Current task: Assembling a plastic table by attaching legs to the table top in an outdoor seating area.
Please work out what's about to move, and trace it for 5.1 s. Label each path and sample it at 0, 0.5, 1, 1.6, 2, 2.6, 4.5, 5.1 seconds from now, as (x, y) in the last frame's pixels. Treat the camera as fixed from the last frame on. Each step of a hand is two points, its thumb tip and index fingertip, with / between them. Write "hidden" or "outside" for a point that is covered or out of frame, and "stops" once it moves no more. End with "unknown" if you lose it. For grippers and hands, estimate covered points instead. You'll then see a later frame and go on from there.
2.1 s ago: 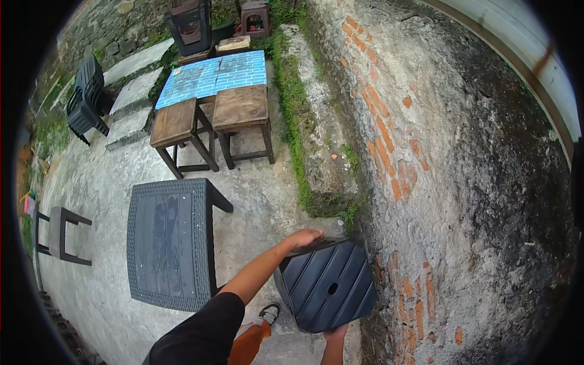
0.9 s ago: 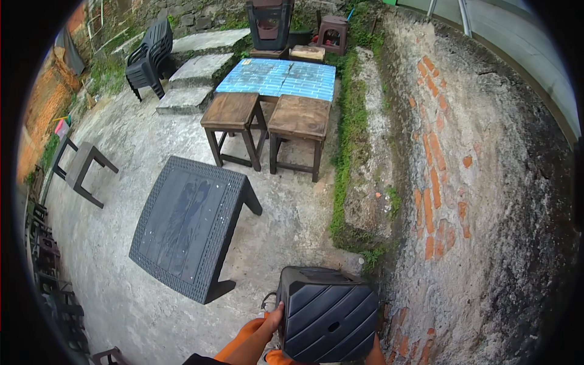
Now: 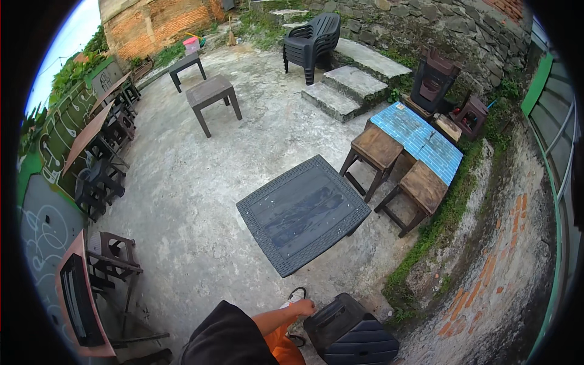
left hand: (315, 311)/(312, 309) (221, 263)/(221, 264) (169, 198)/(169, 202) (160, 170)/(161, 174) (147, 142)/(148, 146) (147, 107)/(148, 110) (177, 63)/(178, 68) (176, 59)/(176, 62)
right hand: (352, 337)/(352, 339) (312, 310)/(317, 312) (270, 216)/(272, 213) (216, 114)/(216, 116) (195, 110)/(197, 113) (185, 86)/(186, 88) (184, 66)/(185, 72) (187, 60)/(187, 65)

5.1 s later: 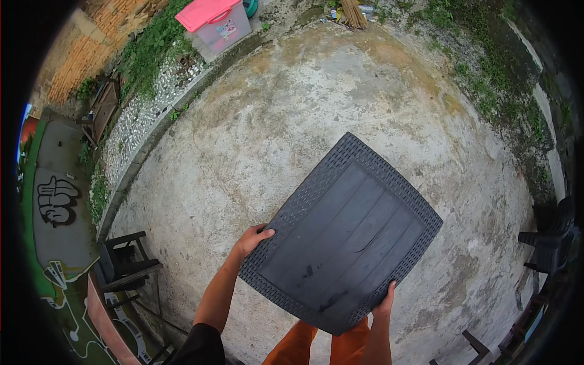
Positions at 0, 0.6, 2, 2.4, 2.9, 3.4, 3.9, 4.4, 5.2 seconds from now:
dark grey plastic table: (340, 235) (291, 164) (323, 179) stops
brown plastic table: (474, 351) (474, 351) (474, 351) (474, 351) (474, 351) (474, 351) (474, 351) (465, 364) (471, 357)
left hand: (273, 232)/(272, 229) (228, 148)/(232, 157) (269, 312)/(282, 299) (318, 353)/(326, 342) (395, 359)/(394, 352) outside outside/(454, 359) outside/(452, 362) (468, 362)/(459, 357)
right hand: (395, 283)/(382, 276) (350, 214)/(343, 217) (250, 356)/(276, 361) outside outside outside outside outside outside/(471, 362)

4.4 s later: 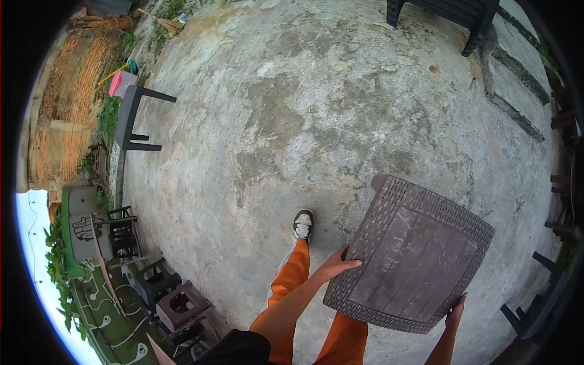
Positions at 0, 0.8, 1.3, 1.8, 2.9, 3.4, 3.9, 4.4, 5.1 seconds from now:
brown plastic table: (411, 255) (321, 196) (218, 141) (216, 139) (201, 166) (205, 173) stops
left hand: (360, 262)/(350, 246) (251, 188)/(261, 192) (187, 131)/(196, 144) (184, 148)/(170, 151) (163, 199)/(179, 213) (180, 298)/(183, 302) (183, 246)/(188, 244) outside unknown
right hand: (466, 292)/(458, 288) (429, 252)/(412, 242) (276, 175)/(278, 176) (269, 170)/(270, 176) (234, 194)/(237, 208) (268, 353)/(265, 353) outside unknown

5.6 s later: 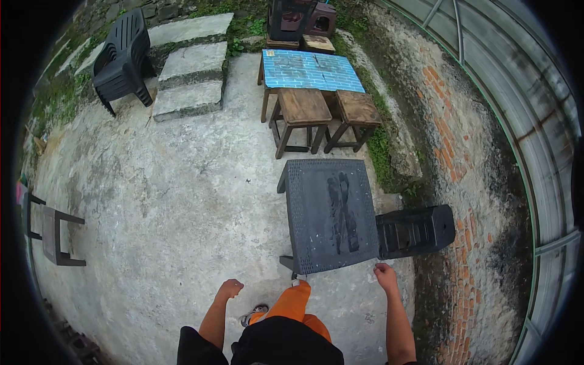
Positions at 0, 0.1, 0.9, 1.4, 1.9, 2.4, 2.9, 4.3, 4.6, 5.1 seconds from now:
dark grey plastic table with wet streaks: (332, 215) (332, 215) (322, 217) (206, 251) (124, 268) (122, 272) (125, 273) (145, 310) (145, 310) hidden
left hand: (243, 285)/(241, 287) (261, 280)/(256, 279) (300, 243)/(289, 251) (181, 280)/(183, 284) (112, 281)/(119, 287) (117, 287)/(121, 289) (122, 285)/(124, 283) outside (306, 350)/(310, 349) outside
right hand: (375, 269)/(377, 265) (377, 254)/(379, 251) (369, 220)/(357, 223) (283, 243)/(272, 243) (179, 270)/(176, 270) (178, 283)/(173, 283) (182, 281)/(178, 280) (192, 306)/(192, 304) outside outside

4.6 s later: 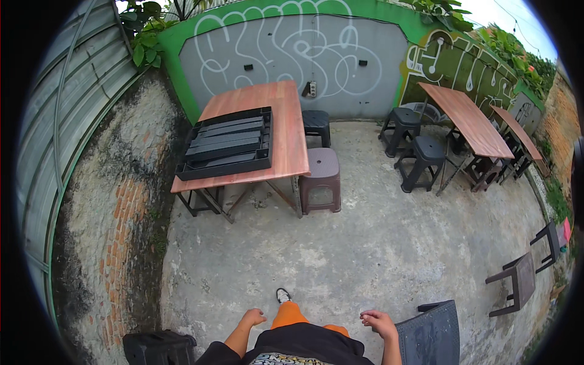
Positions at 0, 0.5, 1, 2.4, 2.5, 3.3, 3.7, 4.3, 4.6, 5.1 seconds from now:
dark grey woven plastic table leg: (222, 157) (222, 157) (222, 157) (217, 144) (216, 144) (145, 120) (140, 137) (153, 141) stops
left hand: (267, 320)/(262, 314) (228, 257)/(226, 255) (199, 174)/(199, 172) (190, 142)/(190, 142) (188, 141)/(189, 141) (172, 158)/(168, 155) (175, 165)/(167, 163) (177, 201)/(167, 197) (179, 212)/(170, 208) (187, 211)/(180, 208)
right hand: (365, 317)/(363, 315) (288, 246)/(287, 242) (242, 145)/(243, 140) (233, 146)/(239, 151) (234, 144)/(238, 151) (147, 126)/(143, 123) (144, 147)/(137, 137) (148, 149)/(143, 132) (151, 146)/(146, 131) (155, 145)/(150, 131)

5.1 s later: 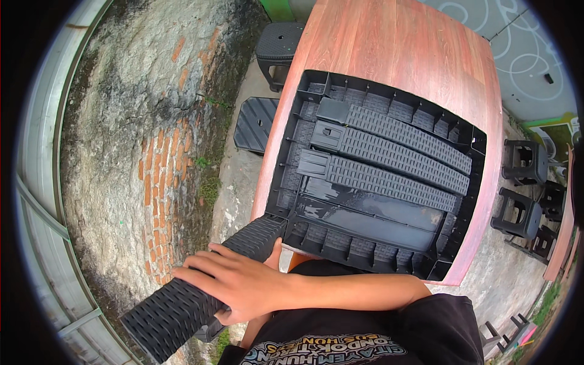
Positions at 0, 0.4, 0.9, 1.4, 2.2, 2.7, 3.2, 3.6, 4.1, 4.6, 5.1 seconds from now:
dark grey woven plastic table leg: (208, 285) (212, 282) (187, 303) (220, 287) stops
dark grey woven plastic table leg: (377, 181) (377, 181) (377, 181) (381, 178) (459, 270) (451, 322) (470, 342) outside hidden hidden hidden
left hand: (270, 239)/(257, 234) (279, 236)/(269, 230) (278, 246)/(271, 241) (310, 268)/(305, 255) (340, 264)/(342, 251) (429, 327)/(451, 327) (464, 333)/(482, 331) (455, 338)/(468, 342) (468, 330)/(475, 319) (467, 313)/(457, 309) (469, 304)/(459, 299)
right hand: (224, 315)/(177, 271) (231, 304)/(185, 261) (246, 284)/(216, 233) (390, 194)/(392, 167) (463, 290)/(473, 253) (457, 323)/(444, 319) (463, 355)/(477, 345) outside unknown

